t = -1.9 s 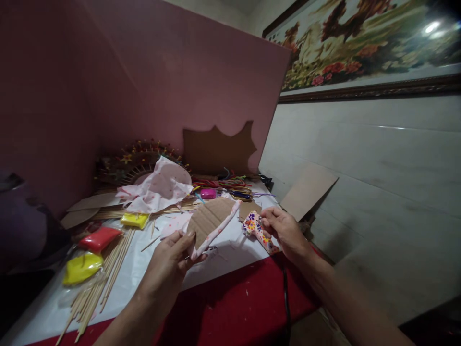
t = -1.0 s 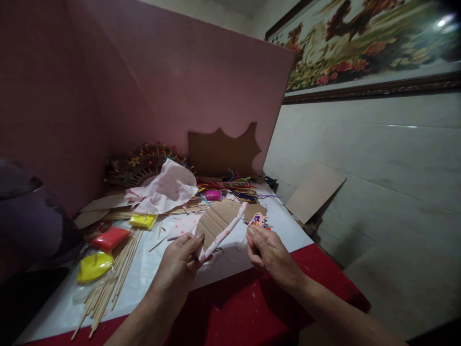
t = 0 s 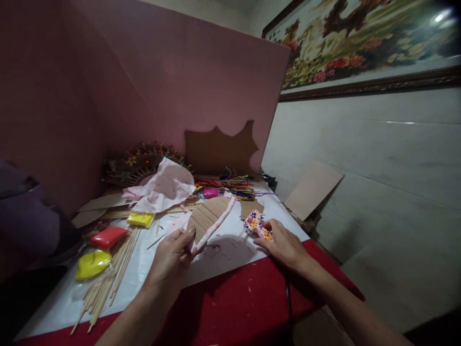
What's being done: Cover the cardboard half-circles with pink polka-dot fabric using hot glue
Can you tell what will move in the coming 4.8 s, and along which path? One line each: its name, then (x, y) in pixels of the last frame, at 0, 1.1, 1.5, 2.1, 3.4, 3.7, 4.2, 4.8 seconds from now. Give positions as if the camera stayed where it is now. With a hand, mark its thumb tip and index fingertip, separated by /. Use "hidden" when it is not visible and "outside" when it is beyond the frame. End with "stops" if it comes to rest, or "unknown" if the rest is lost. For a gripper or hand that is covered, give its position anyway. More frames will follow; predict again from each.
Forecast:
cardboard half-circle edged with pink fabric: (210, 220) (210, 221) (209, 219) (210, 220) (208, 223) (210, 224) (208, 229) (205, 231)
floral hot glue gun: (259, 227) (272, 214) (271, 209) (258, 229) stops
left hand: (199, 229)/(196, 233) (199, 227)/(194, 239) (200, 228)/(193, 238) (202, 228)/(194, 241) (200, 227)/(197, 237) (199, 228)/(195, 241) stops
right hand: (257, 239)/(263, 230) (268, 210)/(263, 210) (268, 200)/(260, 205) (260, 235)/(263, 231) (226, 209)/(235, 227) (185, 158)/(174, 157) (169, 167)/(170, 164) (170, 169)/(170, 165)

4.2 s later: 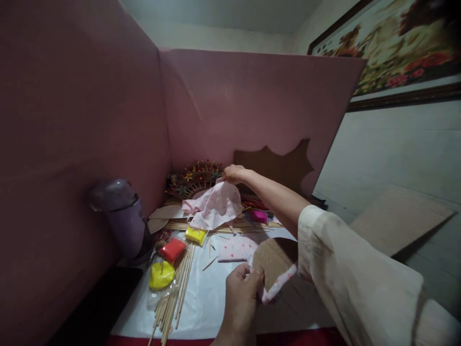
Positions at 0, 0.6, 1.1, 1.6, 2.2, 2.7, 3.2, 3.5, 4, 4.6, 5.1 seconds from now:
cardboard half-circle edged with pink fabric: (275, 264) (273, 267) (271, 269) (264, 276) (259, 271) (271, 247) (300, 250) (300, 267) (281, 278) (279, 279) (294, 281)
left hand: (265, 263)/(261, 277) (266, 263)/(264, 278) (264, 264)/(261, 279) (265, 262)/(262, 281) (262, 262)/(258, 278) (261, 255)/(257, 258) (287, 271)/(284, 258) (287, 268)/(298, 263) (271, 259)/(277, 255) (271, 258)/(269, 254) (268, 258)/(260, 267)

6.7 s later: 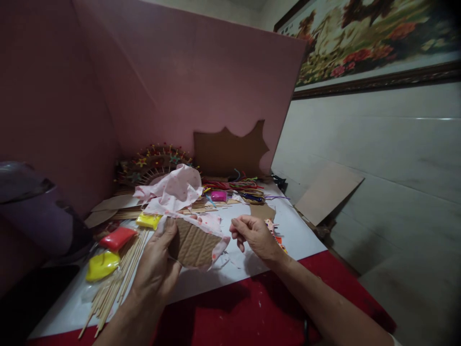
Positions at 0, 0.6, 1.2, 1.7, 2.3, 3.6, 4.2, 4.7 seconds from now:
cardboard half-circle edged with pink fabric: (194, 243) (193, 232) (211, 271) (208, 274) (208, 268) (212, 272) (207, 273) (202, 270)
left hand: (177, 224)/(179, 216) (182, 219)/(182, 208) (215, 248)/(223, 227) (217, 242)/(225, 234) (207, 234)/(211, 221) (213, 238)/(217, 229) (215, 240)/(212, 228) (209, 234)/(204, 223)
right hand: (231, 218)/(231, 231) (212, 231)/(213, 240) (225, 250)/(224, 256) (225, 238)/(209, 229) (214, 248)/(220, 248) (230, 241)/(228, 249) (228, 238)/(226, 244) (223, 242)/(225, 250)

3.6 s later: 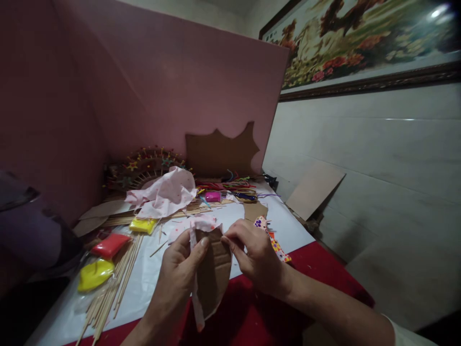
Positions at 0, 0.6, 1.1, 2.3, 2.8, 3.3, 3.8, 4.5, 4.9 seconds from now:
cardboard half-circle edged with pink fabric: (211, 269) (206, 271) (201, 268) (200, 255) (200, 256) (198, 258) (203, 258) (197, 257) (195, 256)
left hand: (211, 237)/(213, 228) (213, 239)/(209, 228) (206, 233)/(201, 223) (213, 238)/(207, 228) (213, 238)/(206, 227) (211, 240)/(207, 233) (216, 241)/(211, 229) (211, 238)/(206, 234) (210, 238)/(206, 233)
right hand: (227, 238)/(226, 246) (225, 236)/(223, 242) (220, 239)/(222, 247) (226, 240)/(219, 245) (220, 241)/(221, 243) (223, 251)/(216, 251) (222, 233)/(222, 241) (220, 246)/(214, 248) (215, 260)/(207, 244)

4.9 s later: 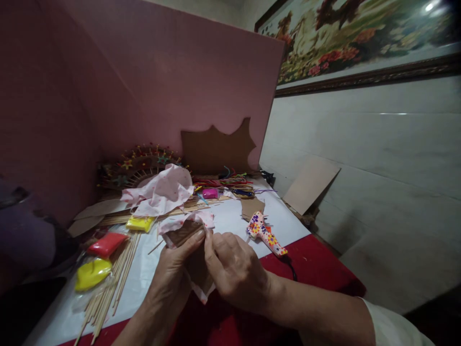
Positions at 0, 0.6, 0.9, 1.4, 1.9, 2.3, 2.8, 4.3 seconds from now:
floral hot glue gun: (264, 234) (264, 234) (264, 234) (264, 234) (264, 234) (264, 234) (264, 234) (278, 218)
left hand: (207, 234)/(203, 229) (197, 229)/(194, 224) (194, 229)/(193, 224) (195, 227)/(190, 223) (211, 234)/(205, 230) (209, 233)/(201, 225) (216, 236)/(213, 234) (209, 235)/(202, 229)
right hand: (212, 255)/(204, 240) (223, 260)/(220, 248) (214, 247)/(216, 259) (217, 268)/(204, 260) (215, 232)/(217, 237) (223, 224)/(223, 232) (219, 236)/(220, 246) (273, 224)/(270, 221)

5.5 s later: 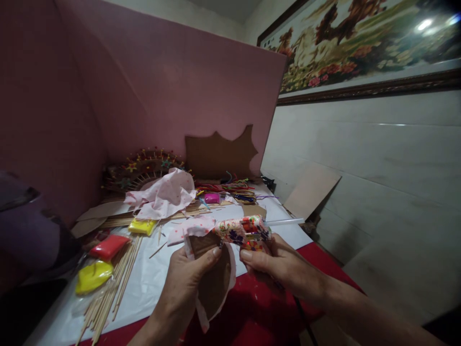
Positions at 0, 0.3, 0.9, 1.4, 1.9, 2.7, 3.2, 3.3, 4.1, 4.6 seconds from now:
floral hot glue gun: (245, 235) (245, 235) (244, 235) (249, 238) (250, 239) (251, 238) (253, 241) (253, 241) (257, 248) (256, 248)
left hand: (224, 250)/(223, 245) (224, 250)/(222, 244) (223, 249)/(221, 243) (223, 246)/(220, 241) (218, 244)/(218, 241) (218, 244)/(217, 242) (216, 243)/(215, 242) (216, 244)/(214, 243) stops
right hand: (239, 250)/(258, 274) (239, 251)/(260, 272) (237, 251)/(260, 274) (246, 257)/(269, 275) (248, 258)/(271, 278) (247, 257)/(271, 275) (251, 259)/(276, 278) (251, 261)/(277, 280) (256, 268)/(271, 281) (254, 267)/(276, 283)

